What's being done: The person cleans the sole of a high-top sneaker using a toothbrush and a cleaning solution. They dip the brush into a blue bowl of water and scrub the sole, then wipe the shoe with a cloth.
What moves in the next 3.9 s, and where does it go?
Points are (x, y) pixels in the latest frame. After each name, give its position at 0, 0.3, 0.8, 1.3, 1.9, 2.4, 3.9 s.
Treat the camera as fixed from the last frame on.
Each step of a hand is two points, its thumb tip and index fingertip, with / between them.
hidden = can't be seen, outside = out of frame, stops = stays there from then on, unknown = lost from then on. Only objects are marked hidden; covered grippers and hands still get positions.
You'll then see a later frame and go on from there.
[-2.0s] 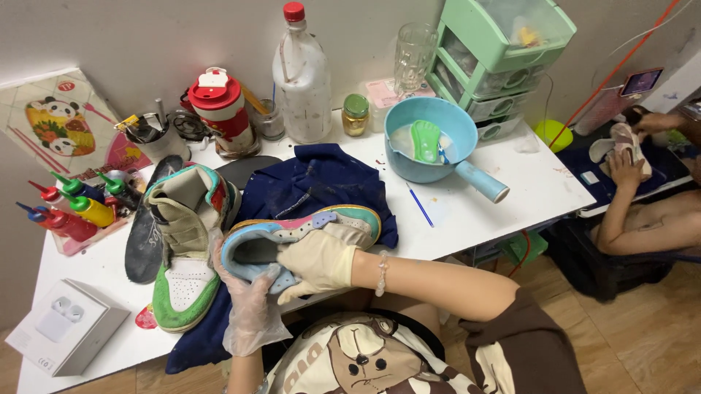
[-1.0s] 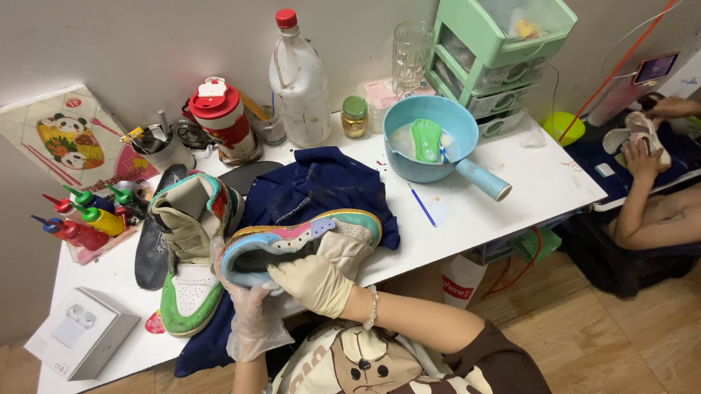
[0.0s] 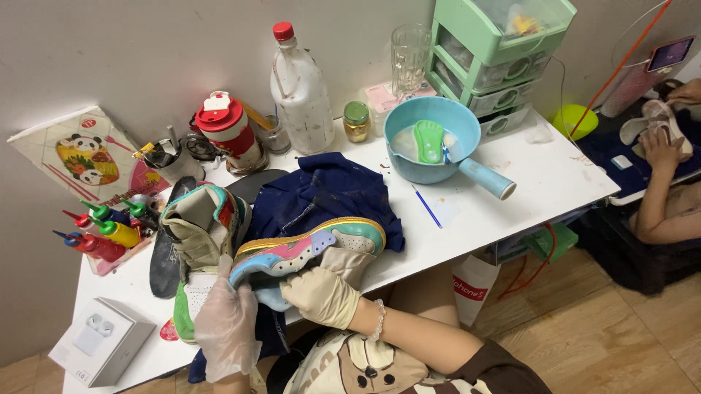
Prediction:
pink, blue and teal sneaker with gold sole edge: (307, 254) (313, 253) (311, 249) (311, 245) (311, 244) (307, 248) (300, 236)
left hand: (242, 284)/(228, 257) (284, 275)/(271, 236) (263, 258)/(272, 240) (268, 247)/(273, 241) (269, 244)/(272, 238) (261, 250)/(265, 242) (257, 237)/(263, 231)
right hand: (288, 287)/(291, 288) (298, 294)/(299, 294) (282, 297)/(270, 282) (285, 290)/(273, 283) (286, 291)/(272, 287) (293, 310)/(287, 306) (268, 299)/(276, 292)

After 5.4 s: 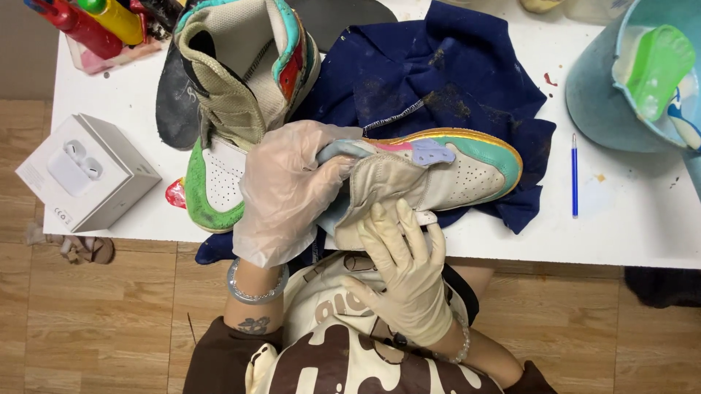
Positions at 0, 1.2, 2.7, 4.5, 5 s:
pink, blue and teal sneaker with gold sole edge: (411, 177) (402, 170) (360, 264) (372, 246) (373, 245)
left hand: (347, 156)/(361, 141) (345, 152)/(360, 139) (334, 321)/(311, 288) (332, 250)/(319, 230) (331, 258)/(318, 228)
right hand: (336, 274)/(361, 227) (384, 262)/(438, 190) (416, 343)/(416, 319) unknown

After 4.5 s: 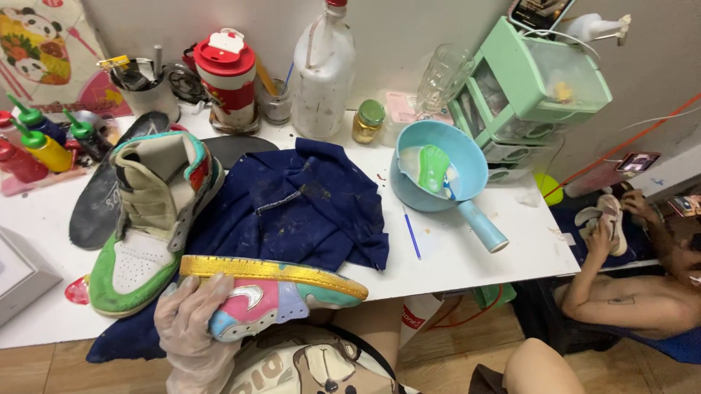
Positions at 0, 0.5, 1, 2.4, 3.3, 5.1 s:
left hand: (238, 304)/(226, 287) (237, 311)/(225, 286) (239, 309)/(229, 288) (238, 312)/(222, 291) (234, 337)/(221, 293) unknown

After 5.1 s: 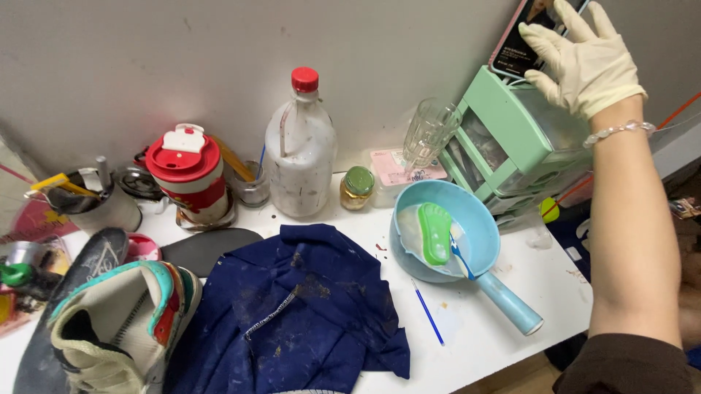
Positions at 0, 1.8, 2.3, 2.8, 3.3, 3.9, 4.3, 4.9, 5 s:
right hand: (529, 72)/(524, 21) outside outside outside outside (407, 345)/(402, 375) stops

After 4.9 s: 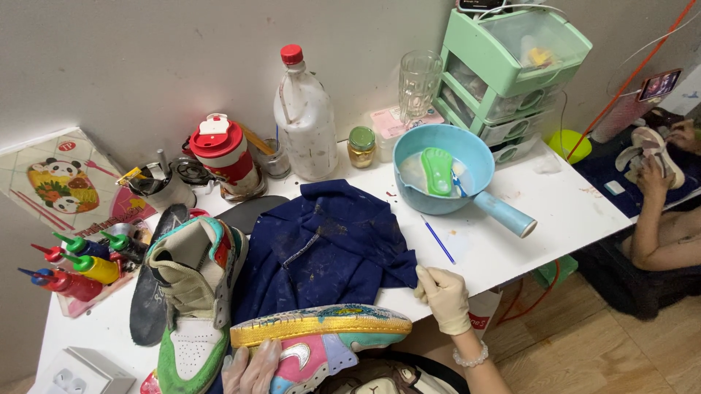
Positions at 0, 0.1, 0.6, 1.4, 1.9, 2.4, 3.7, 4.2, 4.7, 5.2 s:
thin blue pen-like tool: (439, 241) (439, 241) (439, 241) (439, 241) (439, 241) (439, 241) (439, 241) (439, 241) (436, 246) (433, 263)
left hand: (269, 365)/(275, 344) (270, 367)/(277, 345) (275, 363)/(277, 345) (269, 361)/(278, 346) (276, 370)/(279, 350) (290, 390)/(280, 351) (292, 393)/(281, 352) outside/(280, 354) (300, 377)/(280, 354) (307, 377)/(282, 354)
right hand: (418, 269)/(418, 293) (418, 269)/(417, 293) (417, 269)/(418, 294) (418, 269)/(418, 294) (418, 268)/(419, 293) (418, 268)/(418, 293) (418, 268)/(418, 293) (421, 269)/(418, 291) (426, 256)/(436, 238) (435, 254)/(436, 243)

